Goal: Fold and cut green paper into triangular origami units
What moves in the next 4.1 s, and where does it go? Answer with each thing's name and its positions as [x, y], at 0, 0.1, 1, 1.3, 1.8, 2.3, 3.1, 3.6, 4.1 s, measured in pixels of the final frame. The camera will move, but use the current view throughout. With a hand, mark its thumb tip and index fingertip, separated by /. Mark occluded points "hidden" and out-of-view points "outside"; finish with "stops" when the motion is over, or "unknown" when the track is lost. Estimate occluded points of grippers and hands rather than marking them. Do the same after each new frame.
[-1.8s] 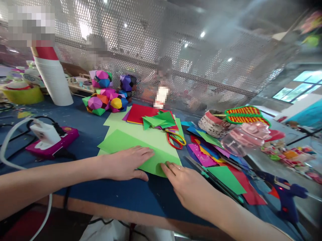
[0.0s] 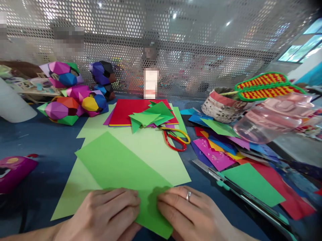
green paper strip with a slanted end: [126, 173] [126, 172] [116, 170] [116, 168] [115, 166] [115, 166] [111, 168] [115, 166] [118, 163]
left hand: [138, 212]/[146, 215] [138, 210]/[144, 213] [147, 211]/[167, 204] [140, 206]/[164, 199] [134, 201]/[156, 195] unknown
right hand: [168, 210]/[155, 208] [165, 209]/[156, 207] [161, 186]/[167, 192] [163, 184]/[168, 191] [165, 183]/[172, 191] [166, 182]/[172, 190] [166, 190]/[171, 187] [166, 187]/[174, 194] [173, 191]/[176, 198]

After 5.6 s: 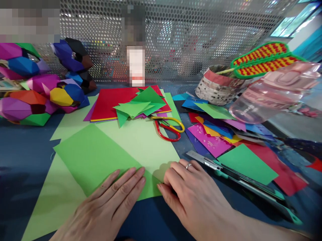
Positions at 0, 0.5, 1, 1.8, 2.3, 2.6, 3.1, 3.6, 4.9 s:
green paper strip with a slanted end: [103, 164] [103, 162] [107, 162] [104, 164] [104, 162] [107, 163] [104, 168] [103, 170] [75, 171]
left hand: [138, 233]/[149, 187] outside/[153, 194] outside/[151, 195] [138, 238]/[153, 194] outside/[156, 193] [115, 238]/[136, 200] outside/[105, 210] unknown
right hand: [163, 181]/[169, 189] [168, 184]/[169, 186] [174, 185]/[173, 181] [174, 195]/[151, 191] [170, 206]/[152, 193] [171, 204]/[153, 193] [174, 209]/[152, 193] [171, 212]/[152, 196] [166, 136]/[164, 127]

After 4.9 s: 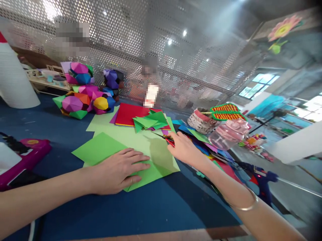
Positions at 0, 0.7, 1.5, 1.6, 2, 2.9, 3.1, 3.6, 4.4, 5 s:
scissors with red and yellow handles: [167, 139] [152, 169] [176, 157] [180, 156] [179, 157] [176, 156] [181, 156] [156, 167] [182, 156] [147, 166]
left hand: [141, 178]/[153, 169] [135, 192]/[148, 174] [137, 192]/[154, 165] [137, 191]/[154, 165] [137, 193]/[153, 166] [138, 197]/[152, 162] [138, 197]/[153, 162] [137, 197]/[152, 165] [137, 195]/[154, 162] [132, 208]/[149, 168]
right hand: [170, 144]/[168, 138] [147, 166]/[146, 165] [172, 154]/[170, 152] [176, 153]/[174, 152] [173, 155]/[172, 151] [173, 154]/[170, 154] [178, 154]/[176, 153] [153, 164]/[151, 166] [179, 153]/[176, 152] [143, 163]/[144, 168]

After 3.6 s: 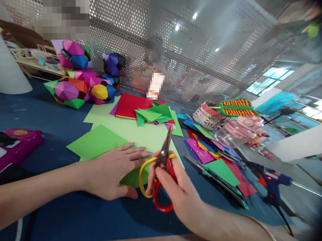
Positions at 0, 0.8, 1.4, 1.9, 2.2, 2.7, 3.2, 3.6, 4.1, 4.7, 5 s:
green paper strip with a slanted end: [108, 147] [113, 146] [107, 148] [107, 147] [110, 148] [113, 148] [112, 146] [111, 146] [112, 147] [114, 146] [116, 150]
scissors with red and yellow handles: [162, 167] [189, 155] [151, 166] [153, 167] [169, 163] [194, 156] [174, 141] [158, 135] [167, 136] stops
left hand: [139, 197]/[155, 162] [139, 195]/[157, 160] [133, 209]/[151, 166] [128, 215]/[154, 158] [128, 212]/[153, 157] [126, 211]/[153, 156] [127, 215]/[152, 157] [129, 217]/[153, 156] [140, 199]/[152, 155] [139, 199]/[152, 157] [139, 201]/[156, 160]
right hand: [158, 164]/[156, 166] [186, 152]/[183, 150] [147, 162]/[147, 168] [148, 164]/[149, 171] [166, 159]/[166, 160] [191, 153]/[191, 150] [170, 150]/[170, 143] [162, 142]/[158, 136] [149, 172]/[151, 152] [151, 173]/[151, 152] [154, 171]/[154, 152]

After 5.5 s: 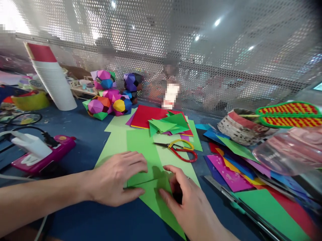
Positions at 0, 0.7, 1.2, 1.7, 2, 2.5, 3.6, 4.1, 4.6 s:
green paper strip with a slanted end: [148, 167] [144, 164] [149, 150] [158, 155] [158, 157] [161, 151] [154, 144] [162, 148] [161, 151]
left hand: [143, 188]/[148, 175] [138, 189]/[120, 201] [148, 183]/[148, 187] [148, 184]/[142, 190] [148, 184]/[139, 191] [144, 176]/[141, 185] [140, 170]/[138, 175] [150, 181]/[149, 186] [150, 179]/[149, 193]
right hand: [164, 188]/[163, 170] [174, 175]/[173, 162] [174, 184]/[176, 167] [165, 186]/[155, 179] [165, 190]/[154, 181] [167, 183]/[159, 178] [170, 186]/[165, 182] [169, 182]/[168, 180] [167, 181]/[175, 173]

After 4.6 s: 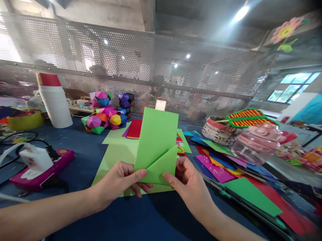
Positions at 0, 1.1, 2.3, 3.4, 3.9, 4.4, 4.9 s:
green paper strip with a slanted end: [157, 149] [152, 153] [151, 153] [135, 173] [137, 173] [132, 174] [132, 176]
scissors with red and yellow handles: [180, 150] [180, 150] [180, 150] [180, 150] [180, 150] [165, 150] [167, 164]
left hand: [151, 171]/[150, 187] [154, 176]/[146, 195] [151, 184]/[132, 200] [149, 193]/[152, 189] [150, 194]/[151, 185] [150, 199]/[149, 180] [147, 193]/[155, 178]
right hand: [164, 171]/[170, 167] [162, 175]/[164, 188] [164, 169]/[166, 172] [160, 178]/[158, 176] [165, 163]/[162, 157] [169, 155]/[166, 147] [164, 159]/[166, 155]

